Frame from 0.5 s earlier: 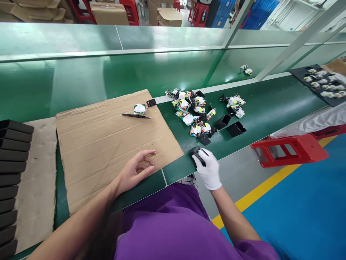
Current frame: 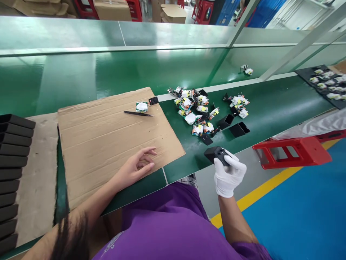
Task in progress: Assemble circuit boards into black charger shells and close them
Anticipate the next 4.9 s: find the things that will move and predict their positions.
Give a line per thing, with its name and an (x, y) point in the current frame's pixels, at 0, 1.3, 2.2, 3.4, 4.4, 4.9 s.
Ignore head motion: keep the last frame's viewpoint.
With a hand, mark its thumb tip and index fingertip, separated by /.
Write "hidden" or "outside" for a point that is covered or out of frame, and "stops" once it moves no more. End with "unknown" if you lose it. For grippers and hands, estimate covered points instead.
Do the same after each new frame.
black charger with plug cap: (217, 155) (107, 166) (103, 165) (97, 154) (105, 107) (59, 135)
left hand: (153, 163)/(156, 150) (146, 170)/(132, 142) (145, 171)/(130, 140) (136, 152)/(127, 137) (129, 143)/(121, 127) (86, 127)/(87, 120)
right hand: (203, 158)/(210, 157) (144, 154)/(137, 146) (139, 154)/(133, 152) (135, 143)/(131, 147) (124, 106)/(123, 93) (95, 133)/(79, 123)

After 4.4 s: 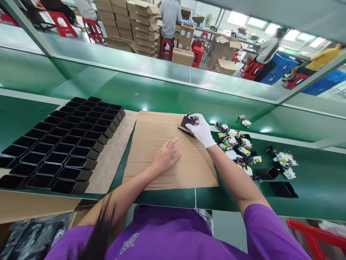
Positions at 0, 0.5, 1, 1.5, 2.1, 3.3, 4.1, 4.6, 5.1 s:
black charger with plug cap: (188, 124) (155, 131) (166, 141) (165, 140) (173, 105) (146, 97) stops
circuit board with wired black plug cap: (246, 123) (246, 123) (246, 123) (246, 123) (246, 123) (194, 121) (195, 152) (185, 159) (198, 158)
left hand: (179, 153)/(178, 138) (162, 130)/(159, 124) (167, 133)/(170, 132) (171, 138)/(170, 131) (161, 129)/(161, 126) (174, 139)/(175, 137) (185, 153)/(185, 155) (188, 163)/(181, 159) (142, 117)/(136, 114)
right hand: (187, 125)/(189, 116) (161, 135)/(156, 125) (168, 149)/(162, 127) (167, 144)/(161, 125) (171, 110)/(173, 99) (188, 127)/(189, 117) (183, 160)/(186, 144) (177, 164)/(179, 158) (183, 156)/(184, 145)

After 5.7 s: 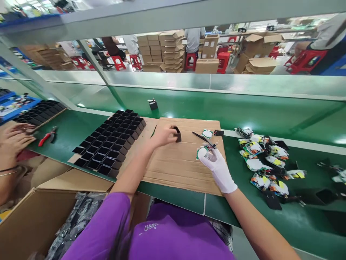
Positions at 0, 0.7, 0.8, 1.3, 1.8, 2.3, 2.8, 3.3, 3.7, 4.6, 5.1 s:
circuit board with wired black plug cap: (203, 153) (210, 153) (210, 153) (203, 157) (209, 153) (202, 160) (197, 162) stops
black charger shell: (176, 134) (191, 151) (190, 152) (188, 155) (191, 159) (191, 160) (190, 164) stops
left hand: (174, 136)/(175, 137) (191, 157)/(194, 142) (191, 157)/(195, 143) (195, 162)/(186, 146) (194, 162)/(187, 154) (194, 169)/(196, 150) (196, 172)/(196, 153) stops
right hand: (199, 154)/(202, 144) (206, 157)/(209, 142) (206, 157)/(209, 142) (203, 157)/(201, 147) (210, 149)/(206, 145) (195, 164)/(203, 150) (189, 167)/(197, 156) stops

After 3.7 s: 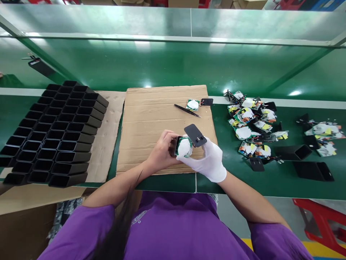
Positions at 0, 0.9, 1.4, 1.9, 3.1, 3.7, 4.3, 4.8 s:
right hand: (177, 153)/(185, 141) (176, 152)/(183, 140) (174, 154)/(182, 141) (173, 162)/(179, 141) (176, 159)/(178, 140) (174, 156)/(181, 144) (181, 152)/(187, 138) (177, 155)/(183, 140)

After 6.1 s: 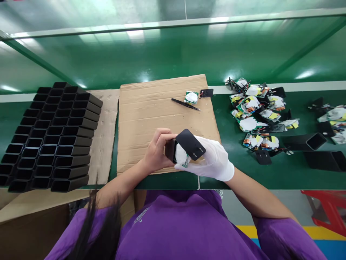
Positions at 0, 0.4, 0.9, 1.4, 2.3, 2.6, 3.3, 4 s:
circuit board with wired black plug cap: (182, 155) (181, 157) (181, 159) (183, 156) (182, 152) (181, 150) (179, 147) (181, 134)
black charger shell: (171, 150) (171, 151) (171, 153) (172, 151) (171, 148) (171, 148) (170, 145) (179, 135)
left hand: (187, 159)/(177, 137) (188, 159)/(178, 136) (188, 160)/(177, 139) (183, 155)/(177, 137) (186, 158)/(178, 137) (183, 153)/(177, 137) (184, 153)/(175, 138) (176, 142)/(176, 123)
right hand: (176, 161)/(176, 145) (175, 163)/(174, 141) (175, 166)/(175, 143) (175, 167)/(176, 139) (174, 160)/(181, 134) (173, 159)/(177, 137) (171, 156)/(176, 136) (175, 141)/(175, 120)

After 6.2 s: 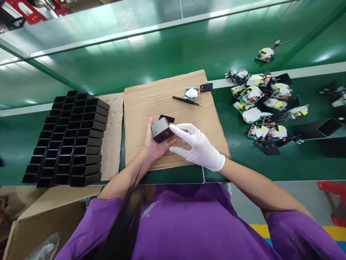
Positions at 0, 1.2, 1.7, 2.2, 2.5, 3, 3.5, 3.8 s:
circuit board with wired black plug cap: (163, 128) (177, 130) (179, 131) (175, 129) (178, 131) (176, 129) (175, 128) (180, 128)
black charger shell: (162, 131) (177, 132) (178, 133) (173, 131) (173, 130) (175, 131) (174, 130) (179, 129)
right hand: (172, 145)/(167, 125) (173, 136)/(173, 118) (174, 136)/(173, 118) (181, 133)/(176, 127) (184, 132)/(181, 132) (186, 124)/(181, 113) (185, 123)/(181, 116) (175, 138)/(176, 119)

